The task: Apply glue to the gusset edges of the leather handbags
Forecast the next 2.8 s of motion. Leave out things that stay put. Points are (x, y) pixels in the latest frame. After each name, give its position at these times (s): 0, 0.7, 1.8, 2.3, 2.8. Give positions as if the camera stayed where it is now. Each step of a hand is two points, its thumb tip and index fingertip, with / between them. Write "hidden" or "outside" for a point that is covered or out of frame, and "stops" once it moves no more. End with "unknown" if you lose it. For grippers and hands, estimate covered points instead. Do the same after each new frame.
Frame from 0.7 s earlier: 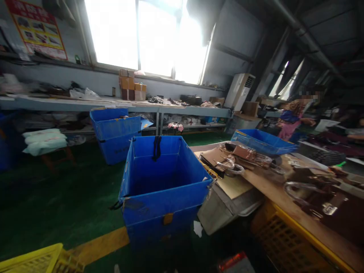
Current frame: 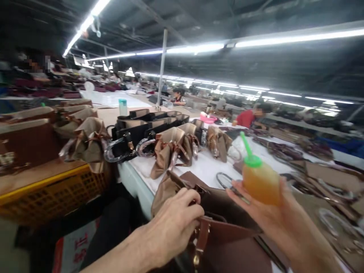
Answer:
glue squeeze bottle with green nozzle: (261, 180) (254, 171) (250, 183) (311, 220) (318, 218)
brown leather handbag with wrapped handles: (213, 231) (214, 221) (206, 215) (219, 219) (195, 225)
left hand: (200, 219)/(207, 224) (186, 198)/(191, 198) (197, 181)/(197, 183) (221, 169)/(225, 173) (211, 188)/(213, 185)
right hand: (280, 175)/(254, 168) (267, 165)/(248, 162) (263, 174)/(242, 172) (311, 222)/(285, 207) (341, 213)/(298, 207)

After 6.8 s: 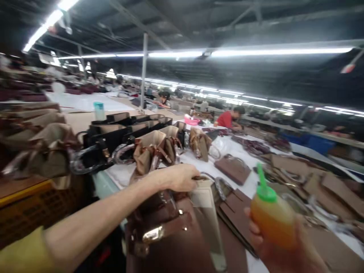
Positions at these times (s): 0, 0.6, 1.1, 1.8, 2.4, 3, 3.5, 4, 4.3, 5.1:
glue squeeze bottle with green nozzle: (273, 218) (274, 231) (256, 222) (252, 226) (259, 230) (255, 214) (251, 208) (249, 210) (248, 208) (240, 226)
brown leather handbag with wrapped handles: (171, 231) (168, 232) (162, 237) (158, 238) (162, 238) (174, 211) (173, 210) (173, 211) (174, 213) (173, 216)
left hand: (198, 187)/(199, 190) (197, 200)/(199, 201) (195, 201)/(196, 202) (192, 203)/(193, 205) (194, 201)/(196, 202) (196, 183)/(199, 185) (198, 184)/(199, 184) (197, 185)/(199, 185) (197, 186)/(199, 186) (197, 188)/(199, 188)
right hand: (265, 225)/(251, 204) (277, 235)/(281, 215) (259, 228)/(262, 208) (257, 236)/(258, 213) (262, 238)/(265, 215) (258, 222)/(263, 204) (253, 213)/(257, 198) (250, 215)/(254, 200) (249, 214)/(253, 199) (242, 234)/(244, 215)

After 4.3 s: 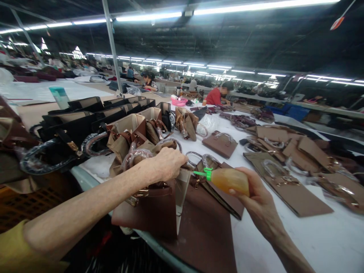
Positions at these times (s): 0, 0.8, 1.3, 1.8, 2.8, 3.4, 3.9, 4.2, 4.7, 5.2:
glue squeeze bottle with green nozzle: (229, 181) (221, 199) (215, 211) (217, 220) (220, 238) (219, 219) (211, 224) (211, 224) (211, 226) (212, 231)
brown leather handbag with wrapped handles: (151, 199) (151, 203) (148, 202) (141, 195) (129, 211) (124, 195) (120, 225) (129, 232) (129, 233) (129, 230)
left hand: (177, 167)/(180, 167) (176, 169)/(179, 169) (174, 179)/(178, 176) (161, 208)/(181, 197) (139, 254)/(167, 241) (149, 214)/(163, 208) (143, 239)/(158, 237) (138, 241)/(151, 245) (148, 233)/(149, 247) (149, 231)/(151, 243)
right hand: (229, 187)/(234, 171) (223, 206)/(225, 187) (216, 218)/(217, 200) (219, 226)/(219, 206) (222, 238)/(221, 220) (224, 218)/(224, 206) (213, 226)/(215, 210) (210, 229)/(213, 210) (214, 226)/(214, 211) (215, 226)/(211, 217)

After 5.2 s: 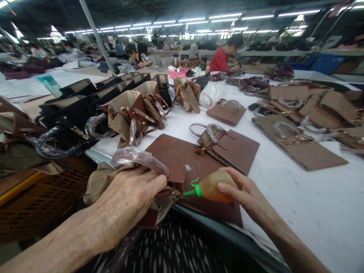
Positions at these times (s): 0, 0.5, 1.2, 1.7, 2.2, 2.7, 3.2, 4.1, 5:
glue squeeze bottle with green nozzle: (217, 187) (214, 184) (219, 183) (216, 190) (215, 197) (215, 206) (216, 207) (216, 211) (219, 202)
brown leather handbag with wrapped handles: (135, 190) (138, 187) (135, 189) (137, 189) (136, 191) (135, 193) (133, 194) (134, 194) (132, 197)
left hand: (154, 189)/(157, 198) (155, 192)/(160, 197) (153, 194)/(158, 198) (152, 196)/(159, 196) (153, 195)/(157, 198) (151, 196)/(158, 197) (149, 197)/(157, 196) (152, 195)/(158, 197) (148, 207)/(160, 199)
right hand: (219, 182)/(216, 176) (215, 180)/(216, 172) (220, 177)/(220, 174) (217, 182)/(216, 178) (216, 188)/(212, 184) (216, 197)/(210, 191) (218, 198)/(211, 198) (217, 200)/(210, 203) (219, 197)/(221, 188)

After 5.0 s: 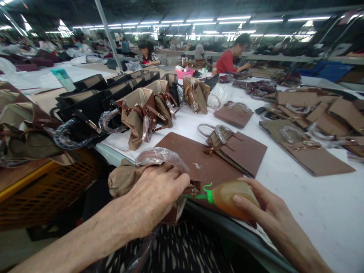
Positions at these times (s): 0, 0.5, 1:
glue squeeze bottle with green nozzle: (233, 199) (225, 187) (225, 178)
brown leather handbag with wrapped handles: (154, 188) (151, 182) (152, 170)
left hand: (168, 198)/(180, 192) (169, 183)/(176, 185) (164, 168)/(168, 169)
right hand: (235, 193)/(234, 186) (226, 185)/(229, 176) (225, 183)/(231, 169)

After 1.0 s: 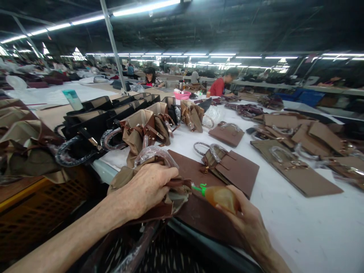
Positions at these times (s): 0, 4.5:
brown leather handbag with wrapped handles: (151, 190) outside
left hand: (162, 187)/(166, 188) outside

